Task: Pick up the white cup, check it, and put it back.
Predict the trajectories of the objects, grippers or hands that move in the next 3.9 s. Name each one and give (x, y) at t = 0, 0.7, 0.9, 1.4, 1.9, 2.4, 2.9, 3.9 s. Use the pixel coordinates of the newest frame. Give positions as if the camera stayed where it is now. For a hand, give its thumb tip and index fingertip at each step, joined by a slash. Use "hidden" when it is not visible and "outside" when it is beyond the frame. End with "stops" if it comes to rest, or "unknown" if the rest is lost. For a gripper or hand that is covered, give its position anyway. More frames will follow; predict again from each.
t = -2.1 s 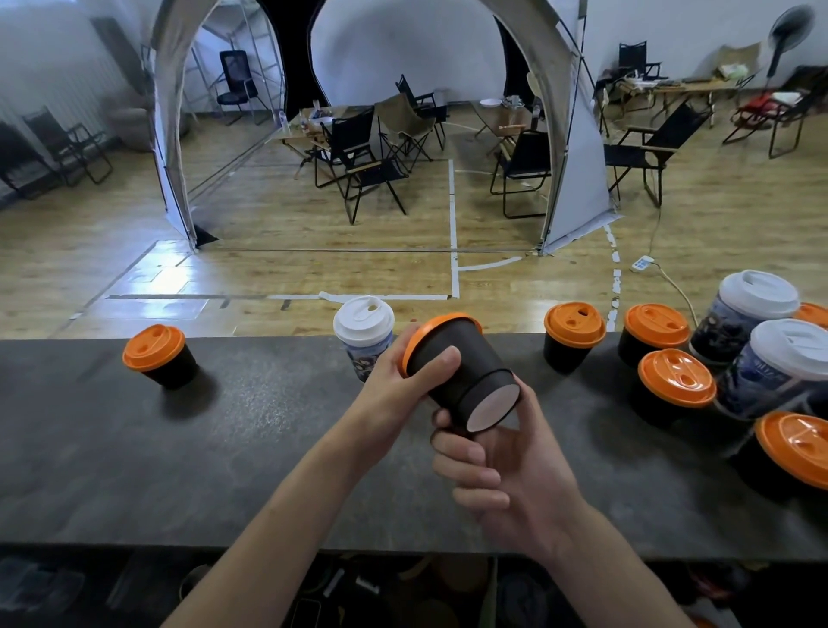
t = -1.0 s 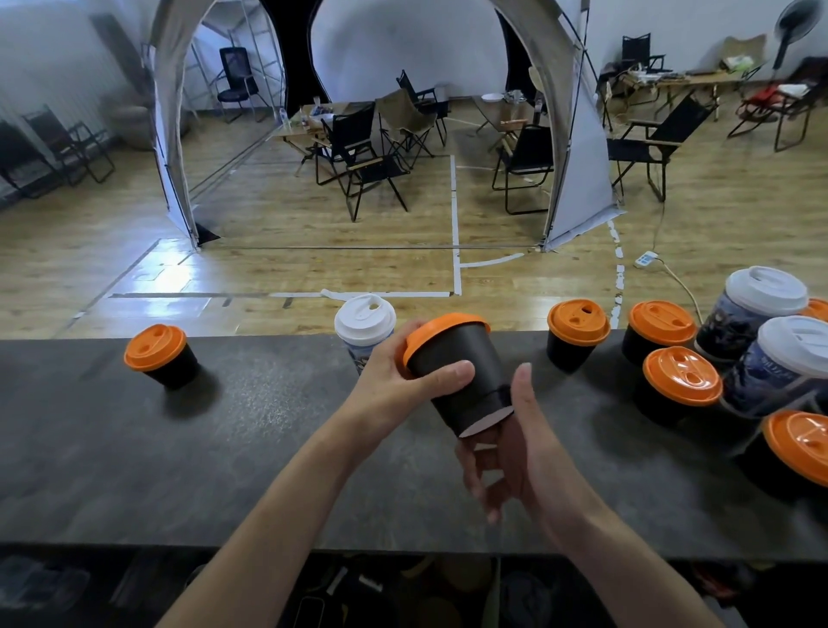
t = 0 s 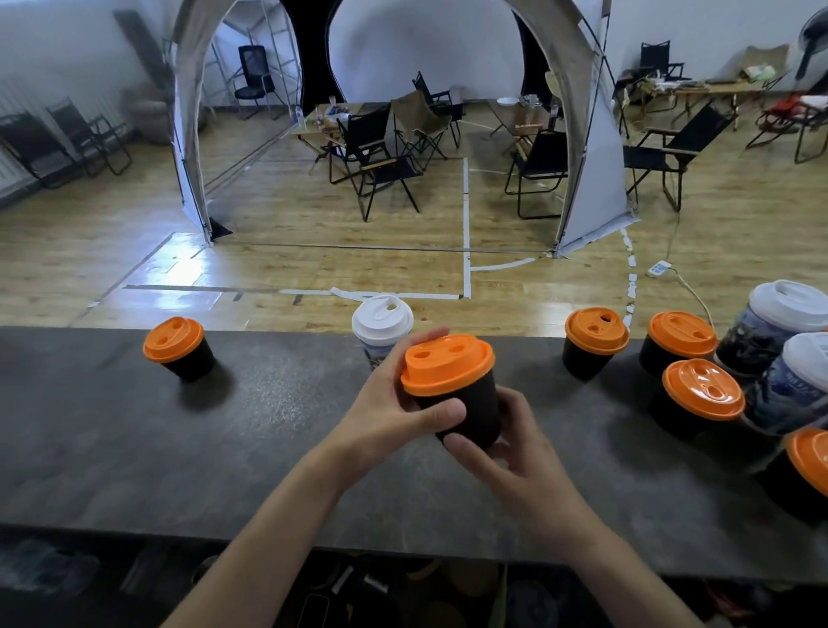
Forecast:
black cup with orange lid: (454, 386) (252, 428) (172, 429) (121, 397) (128, 398) stops
printed cup with white lid: (383, 329) (383, 329) (383, 329) (383, 329) (383, 329) (399, 329) (475, 412) (471, 411)
left hand: (474, 409)/(451, 338) (285, 460)/(234, 404) (209, 442)/(153, 408) (151, 401)/(81, 389) (201, 460)/(149, 441) (423, 330)/(384, 289) (443, 362)/(455, 356) (441, 370)/(472, 372)
right hand: (444, 439)/(468, 395) (264, 477)/(267, 411) (202, 450)/(194, 407) (195, 428)/(180, 401) (342, 422)/(320, 405) (459, 410)/(452, 390) (447, 443)/(475, 382) (437, 449)/(475, 392)

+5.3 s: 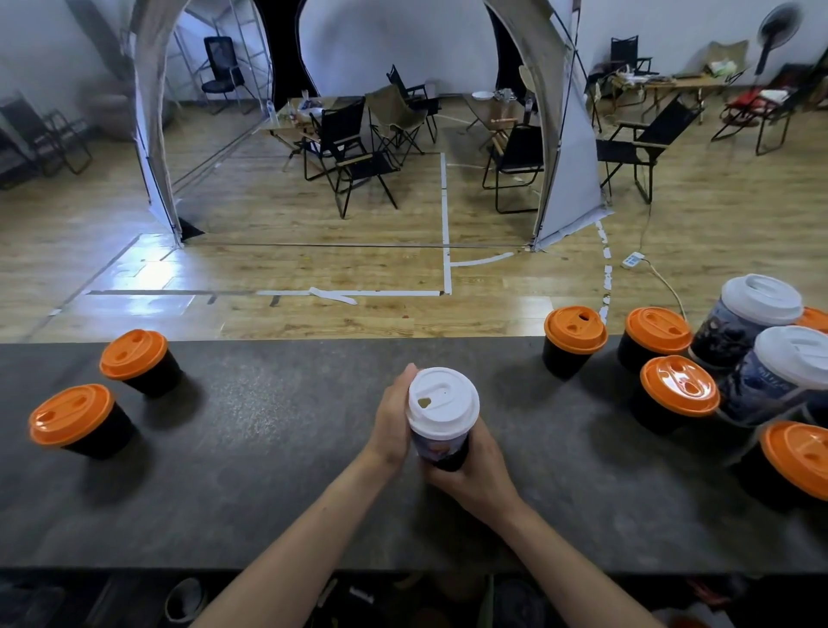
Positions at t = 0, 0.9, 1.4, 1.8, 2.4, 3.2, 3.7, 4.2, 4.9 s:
printed cup with white lid: (442, 417) (446, 417) (448, 416) (447, 414) (447, 417) (447, 416) (441, 402) (430, 393) (430, 407)
left hand: (416, 363)/(447, 386) (407, 379)/(442, 389) (420, 378)/(447, 382) (410, 374)/(447, 383) (418, 362)/(452, 383) (422, 366)/(454, 385) (397, 340)/(435, 358) (436, 357)/(415, 343) (434, 375)/(412, 361)
right hand: (421, 458)/(442, 399) (413, 460)/(442, 402) (415, 457)/(443, 397) (415, 454)/(446, 394) (427, 458)/(442, 404) (427, 459)/(446, 399) (428, 456)/(442, 420) (435, 426)/(430, 407) (421, 435)/(435, 417)

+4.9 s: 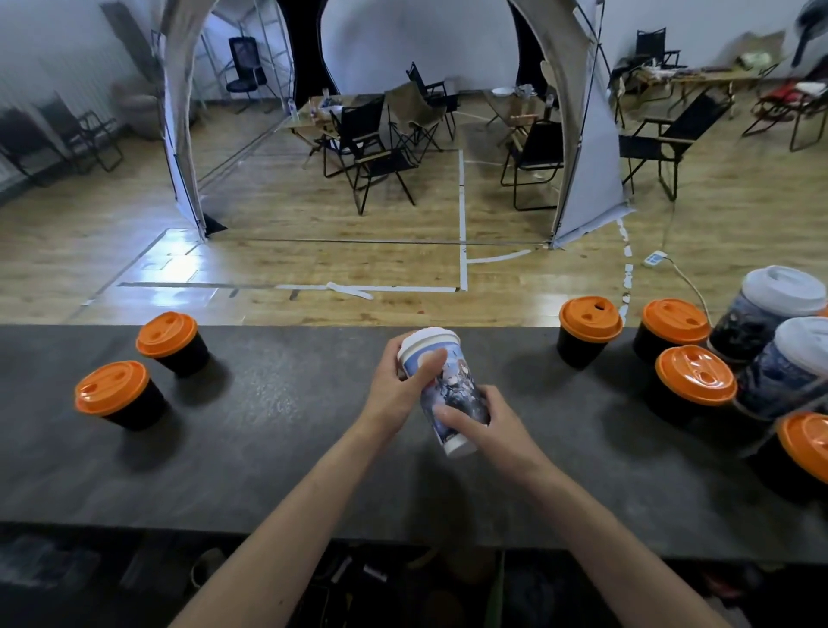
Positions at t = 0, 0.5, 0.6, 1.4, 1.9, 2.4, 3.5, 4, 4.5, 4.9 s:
printed cup with white lid: (445, 390) (446, 400) (447, 402) (441, 414) (440, 413) (454, 411) (441, 395) (454, 396) (467, 397) (488, 388)
left hand: (450, 356)/(429, 344) (444, 364)/(433, 357) (445, 367)/(435, 362) (461, 386)/(427, 358) (436, 364)/(453, 391) (454, 378)/(431, 369) (434, 368)/(415, 368) (441, 367)/(420, 371) (460, 364)/(450, 372) (473, 363)/(490, 373)
right hand: (437, 409)/(450, 397) (457, 391)/(415, 427) (459, 392)/(413, 428) (445, 422)/(417, 455) (449, 401)/(395, 449) (475, 404)/(425, 441) (443, 442)/(473, 401) (462, 440)/(493, 391) (473, 447)/(493, 390) (503, 431)/(513, 375)

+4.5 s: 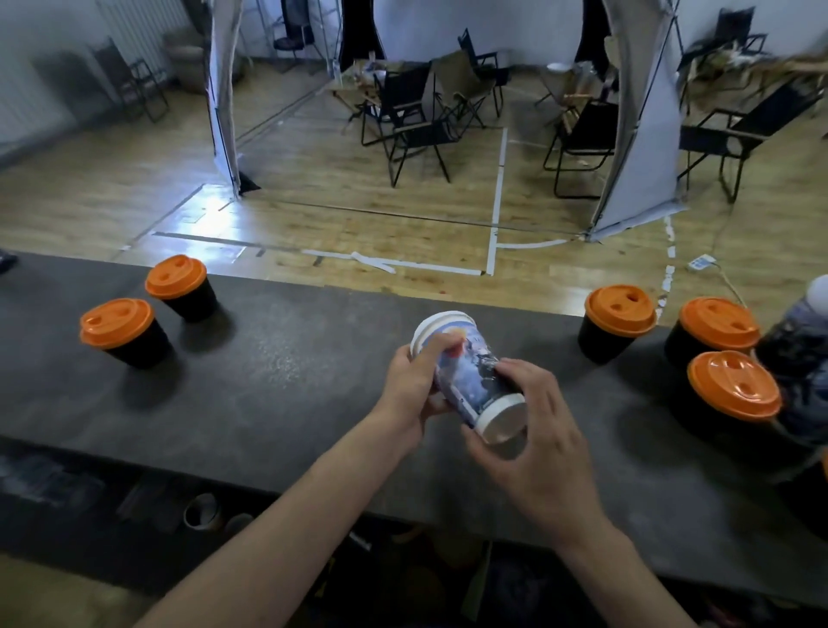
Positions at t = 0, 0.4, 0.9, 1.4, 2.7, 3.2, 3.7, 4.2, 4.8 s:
printed cup with white lid: (468, 375) (478, 371) (487, 388) (483, 379) (495, 368) (496, 370) (489, 377) (500, 366) (481, 352)
left hand: (465, 340)/(455, 348) (480, 339)/(498, 353) (510, 351)/(493, 361) (496, 344)/(487, 357) (513, 326)/(530, 353) (514, 318)/(524, 347) (521, 318)/(488, 308) (474, 352)/(512, 356) (462, 287)/(473, 305)
right hand: (466, 428)/(497, 370) (500, 415)/(521, 357) (536, 409)/(542, 370) (492, 410)/(522, 366) (520, 401)/(551, 353) (515, 412)/(557, 363) (517, 409)/(531, 377) (501, 359)/(562, 307) (485, 386)/(527, 339)

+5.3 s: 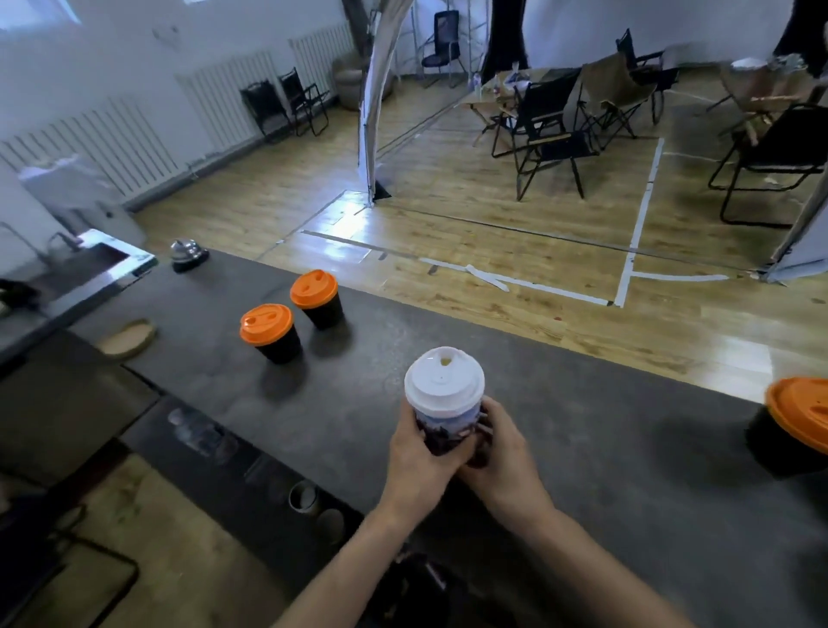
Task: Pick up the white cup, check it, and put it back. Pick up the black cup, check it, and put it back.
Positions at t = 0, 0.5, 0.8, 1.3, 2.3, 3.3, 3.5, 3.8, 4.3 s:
printed cup with white lid: (445, 398) (248, 387) (234, 370) (226, 374) stops
black cup with open-spout orange lid: (792, 425) (792, 425) (792, 425) (792, 425) (789, 435) (554, 420) (543, 415) stops
black cup with orange lid: hidden hidden hidden hidden outside (694, 491) (694, 514) (691, 516) (683, 518)
left hand: (475, 443)/(444, 400) (268, 390)/(212, 376) (251, 374)/(201, 369) (361, 420)/(358, 402) outside (603, 491)/(606, 447) (636, 489)/(637, 458) (626, 466)/(668, 483) (633, 455)/(656, 450)
right hand: (444, 461)/(462, 400) (327, 421)/(335, 381) (333, 416)/(334, 385) (453, 404)/(459, 375) outside (644, 516)/(734, 450) (655, 548)/(718, 481) (642, 547)/(698, 482) (651, 553)/(689, 482)

